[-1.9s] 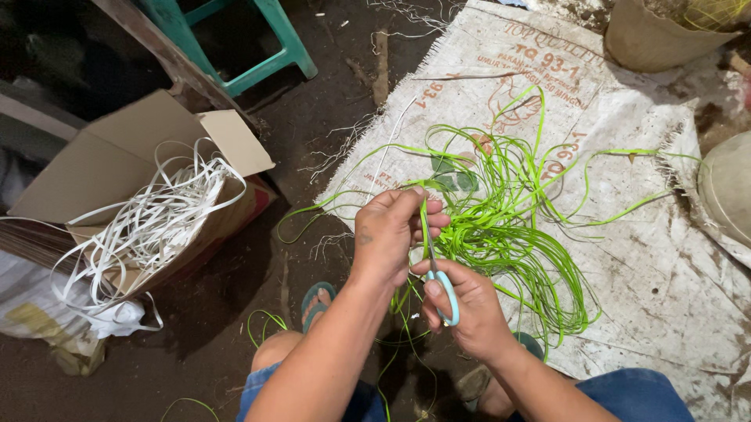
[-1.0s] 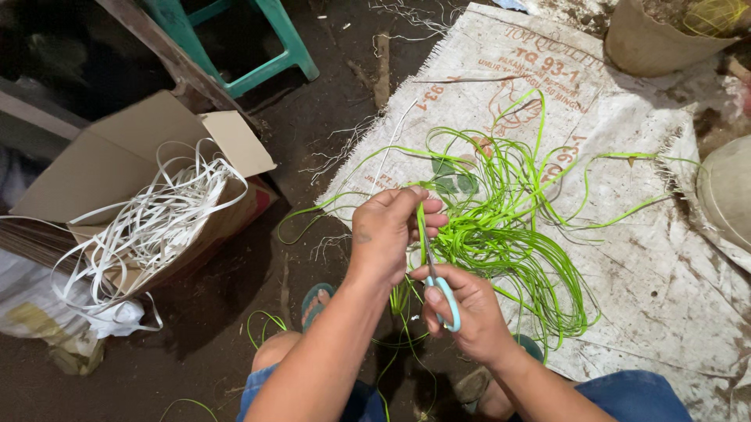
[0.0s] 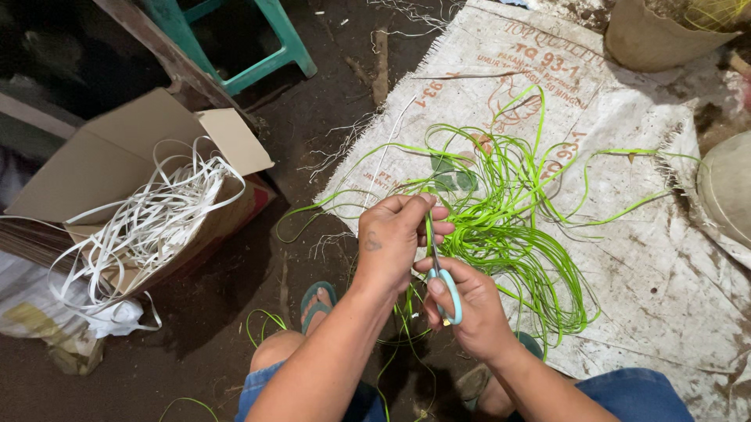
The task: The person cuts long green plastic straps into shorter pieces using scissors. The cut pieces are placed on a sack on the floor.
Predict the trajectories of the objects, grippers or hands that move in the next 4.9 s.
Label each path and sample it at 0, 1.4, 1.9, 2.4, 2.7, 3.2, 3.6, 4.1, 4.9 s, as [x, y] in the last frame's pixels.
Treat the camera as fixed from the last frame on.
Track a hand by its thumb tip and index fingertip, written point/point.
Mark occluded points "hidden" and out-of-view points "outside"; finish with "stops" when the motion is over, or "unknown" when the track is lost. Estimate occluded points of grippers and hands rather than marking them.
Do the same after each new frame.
scissors with light blue handles: [438, 271] [684, 191] [687, 188] [580, 180] [505, 179] [624, 15] outside [595, 172] [467, 245]
long green plastic strap: [428, 216] [346, 285] [403, 339] [527, 256] [490, 259] [522, 221] [587, 163] [529, 275] [432, 224]
tangled bunch of green strips: [501, 227] [501, 227] [501, 227] [501, 227] [501, 227] [521, 233] [552, 109] [494, 166] [494, 166]
left hand: [427, 197]/[434, 207] [126, 370]/[123, 309] unknown
right hand: [431, 281]/[416, 270] [650, 178]/[670, 177] [655, 173]/[668, 177] [548, 196]/[557, 169] [486, 204]/[490, 162] [591, 26]/[590, 25] outside [568, 180]/[582, 163] [453, 256]/[456, 233]

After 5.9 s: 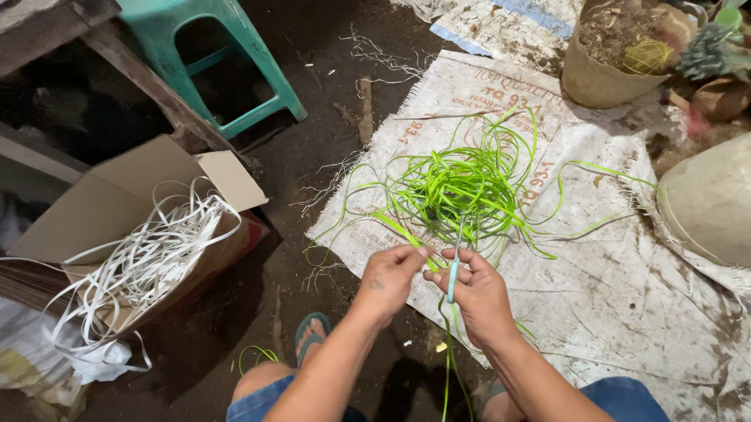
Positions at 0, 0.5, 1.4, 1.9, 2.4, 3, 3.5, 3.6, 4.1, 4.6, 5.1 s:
scissors with light blue handles: [455, 263] [437, 284] [443, 268] [428, 299] [423, 304] stops
long green plastic strap: [425, 254] [393, 249] [410, 242] [389, 243] [389, 244] [396, 245] [396, 247] [397, 248] [400, 254] stops
left hand: [419, 245]/[423, 258] [384, 221]/[385, 208] [412, 241]/[420, 232] [389, 225]/[393, 212] [386, 222]/[393, 215] [392, 224]/[396, 232] [389, 223]/[398, 235] [390, 224]/[400, 236] [395, 229]/[402, 246] [392, 231]/[406, 239] [392, 231]/[407, 238]
right hand: [437, 278]/[443, 255] [421, 299]/[424, 275] [430, 283]/[435, 253] [431, 314]/[411, 299] [424, 315]/[407, 307] [423, 312]/[406, 300] [420, 317]/[404, 298] [419, 317]/[403, 298] [413, 315]/[402, 300] stops

